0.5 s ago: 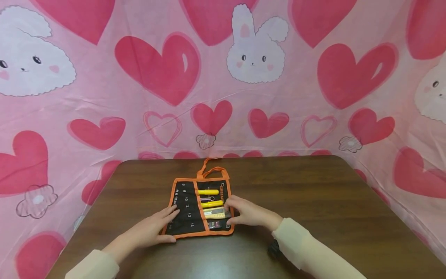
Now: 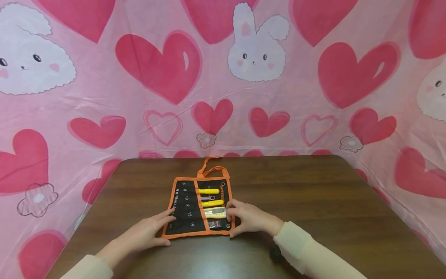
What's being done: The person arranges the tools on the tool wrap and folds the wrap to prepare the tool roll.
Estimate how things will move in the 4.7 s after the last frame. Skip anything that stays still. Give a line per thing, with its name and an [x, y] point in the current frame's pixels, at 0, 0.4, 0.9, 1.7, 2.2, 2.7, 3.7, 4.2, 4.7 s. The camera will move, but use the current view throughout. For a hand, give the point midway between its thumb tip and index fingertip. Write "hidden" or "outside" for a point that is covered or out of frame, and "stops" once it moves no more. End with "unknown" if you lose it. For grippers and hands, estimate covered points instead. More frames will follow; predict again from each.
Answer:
black tool wrap with orange trim: [200, 207] [200, 207] [200, 205] [201, 196] [201, 194] stops
left hand: [173, 234] [169, 237] [168, 229] [169, 199] [169, 188] [172, 196] [175, 185] [175, 184] [177, 190]
right hand: [229, 233] [230, 234] [229, 227] [231, 201] [230, 191] [227, 196] [228, 186] [228, 182] [228, 186]

